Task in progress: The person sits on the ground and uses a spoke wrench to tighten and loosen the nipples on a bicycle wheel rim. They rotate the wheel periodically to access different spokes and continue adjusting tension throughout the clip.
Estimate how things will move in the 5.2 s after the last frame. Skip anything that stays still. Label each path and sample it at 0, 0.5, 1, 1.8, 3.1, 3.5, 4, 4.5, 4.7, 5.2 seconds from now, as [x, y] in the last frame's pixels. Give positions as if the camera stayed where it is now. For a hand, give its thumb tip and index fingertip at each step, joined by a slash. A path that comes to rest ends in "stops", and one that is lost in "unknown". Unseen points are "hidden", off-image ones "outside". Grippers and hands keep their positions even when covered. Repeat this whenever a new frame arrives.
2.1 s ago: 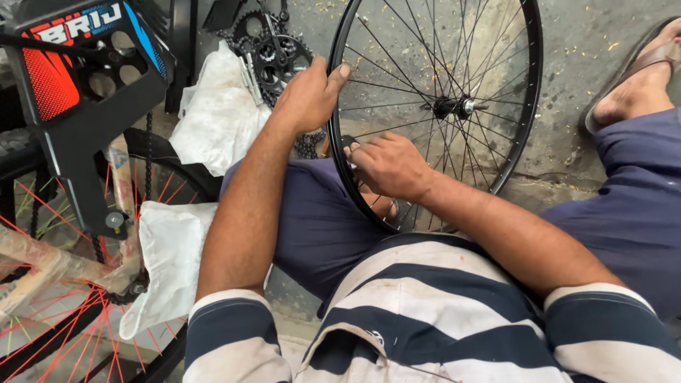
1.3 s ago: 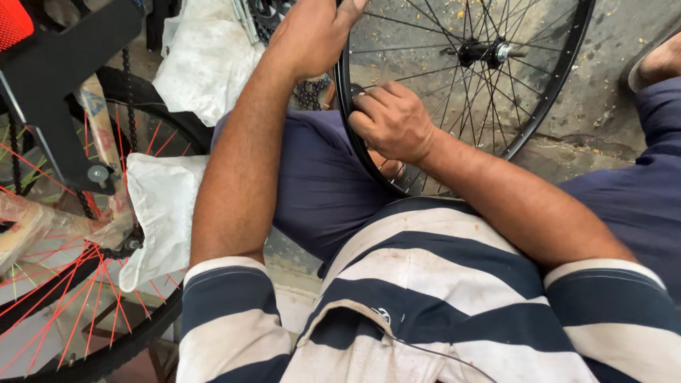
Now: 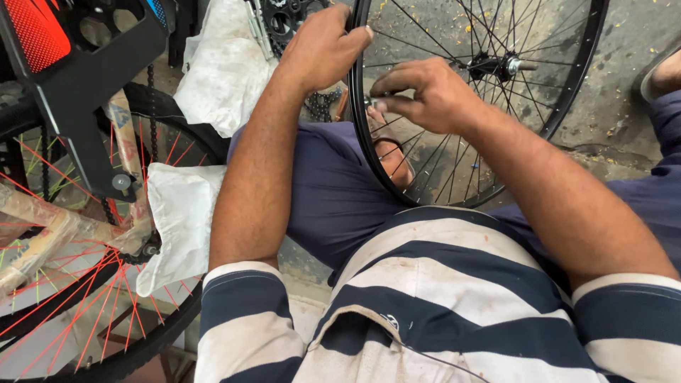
black spoked bicycle wheel rim: [490, 66] [489, 64] [489, 62] [485, 54] [481, 63] [487, 64] [488, 58] [481, 51] [481, 50] [482, 66]
round silver spoke wrench: [376, 104] [372, 102] [373, 101] [371, 102] [387, 164] [387, 140] [369, 121] [370, 123] [365, 105] [369, 128]
right hand: [381, 105]/[378, 88] [372, 110]/[375, 89] [374, 116]/[363, 88] [372, 116]/[366, 102] [392, 177]/[388, 161] [393, 158]/[390, 145] [375, 124]/[370, 117] [373, 138]/[364, 115] [373, 133]/[369, 112] [373, 140]/[371, 116]

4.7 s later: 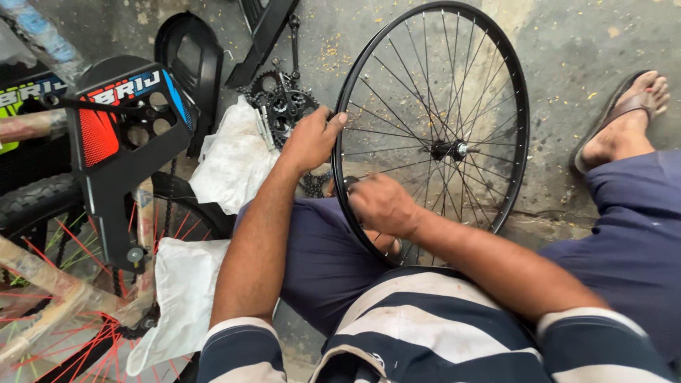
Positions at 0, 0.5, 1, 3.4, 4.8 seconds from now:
round silver spoke wrench: [351, 188] [356, 207] [354, 193] [377, 161] [358, 181]
left hand: [343, 116]/[328, 125] [344, 119]/[330, 126] [346, 121]/[341, 123] [349, 128]/[338, 112] [349, 117]/[337, 136]
right hand: [359, 211]/[355, 194] [360, 217]/[356, 197] [360, 213]/[359, 201] [379, 174]/[378, 163] [362, 192]/[362, 169]

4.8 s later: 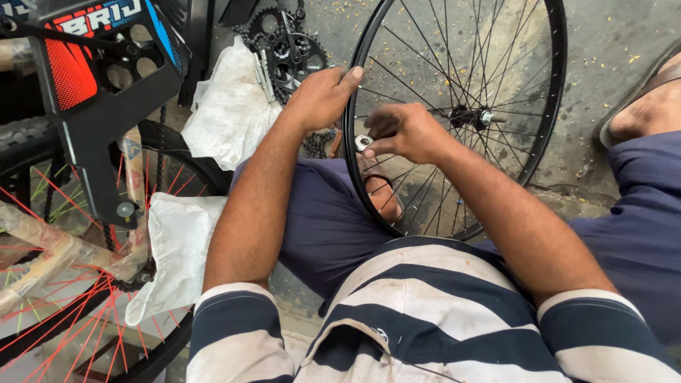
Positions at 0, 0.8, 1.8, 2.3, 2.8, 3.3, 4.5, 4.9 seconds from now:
black spoked bicycle wheel rim: [463, 113] [472, 101] [481, 99] [471, 105] [469, 105] [480, 100] [482, 112] [480, 111]
round silver spoke wrench: [364, 143] [386, 145] [432, 148] [401, 124] [378, 132] [373, 138] [369, 149] [371, 144]
left hand: [360, 68]/[343, 90] [378, 105]/[379, 84] [423, 64]/[418, 72] [403, 61]/[386, 56] [388, 61]/[379, 47] [382, 72]/[370, 55] [377, 79]/[361, 75] [376, 71]/[357, 75]
right hand: [368, 155]/[370, 130] [389, 146]/[390, 139] [425, 161]/[425, 142] [389, 127]/[400, 105] [371, 136]/[358, 106] [374, 145]/[386, 130] [375, 154]/[376, 144] [375, 167]/[371, 146]

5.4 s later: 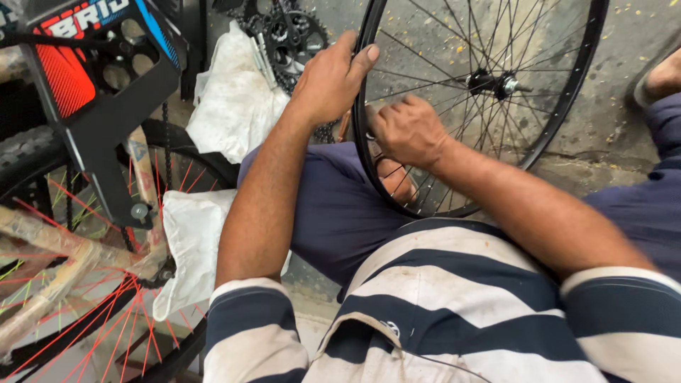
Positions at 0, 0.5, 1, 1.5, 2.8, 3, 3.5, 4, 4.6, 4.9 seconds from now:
black spoked bicycle wheel rim: [485, 82] [486, 83] [485, 82] [486, 79] [491, 80] [489, 79] [490, 82] [492, 84] [523, 71] outside
round silver spoke wrench: [371, 132] [375, 125] [376, 125] [371, 125] [376, 105] [377, 102] [378, 105] [379, 106] [499, 67] outside
left hand: [374, 47]/[354, 50] [373, 48]/[353, 49] [369, 48]/[350, 52] [365, 44]/[349, 51] [378, 53]/[362, 48] [378, 44]/[360, 39] [379, 47]/[362, 48] [380, 53]/[361, 55] [432, 65]/[432, 24] [525, 116]/[583, 59]
right hand: [372, 126]/[370, 111] [372, 137]/[377, 119] [381, 130]/[374, 117] [371, 141]/[364, 116] [373, 105]/[380, 99] [377, 124]/[378, 98] [376, 119]/[378, 99] [377, 127]/[370, 107] [496, 75]/[499, 61] outside

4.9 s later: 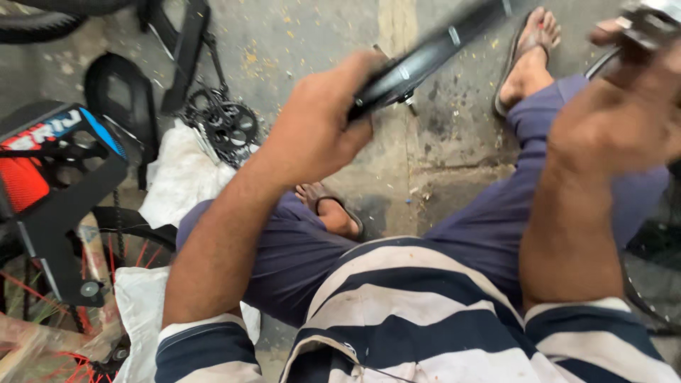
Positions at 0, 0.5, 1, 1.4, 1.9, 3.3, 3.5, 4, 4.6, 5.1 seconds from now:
black spoked bicycle wheel rim: [426, 62] [370, 66] [379, 103] [381, 128] [372, 125] [363, 114] [359, 113] [376, 117] stops
round silver spoke wrench: [649, 23] [633, 34] [405, 95] [316, 154] [298, 162] [284, 164] [282, 162] [308, 197] [311, 167] [301, 176]
left hand: [360, 126]/[373, 80] [327, 119]/[288, 70] [326, 164]/[313, 117] [308, 180]/[289, 134] [297, 175]/[286, 147] [260, 65]/[256, 72] [256, 68]/[249, 57] [279, 93]/[270, 86] [280, 92]/[271, 97] [276, 74]/[270, 67]
right hand: [673, 42]/[657, 27] [669, 55]/[625, 46] [412, 111]/[417, 95] [320, 167]/[321, 151] [299, 174]/[285, 154] [281, 163]/[278, 156] [283, 178]/[278, 159] [319, 213]/[314, 206] [315, 181]/[313, 169] [304, 181]/[296, 170]

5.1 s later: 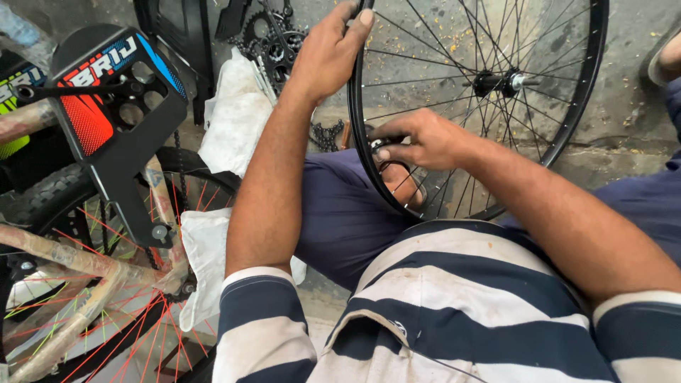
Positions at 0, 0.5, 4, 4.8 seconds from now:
round silver spoke wrench: [380, 146] [379, 150] [406, 136] [369, 123]
right hand: [384, 153]/[374, 136] [387, 145]/[381, 139] [403, 150]/[401, 123] [380, 129]/[374, 115]

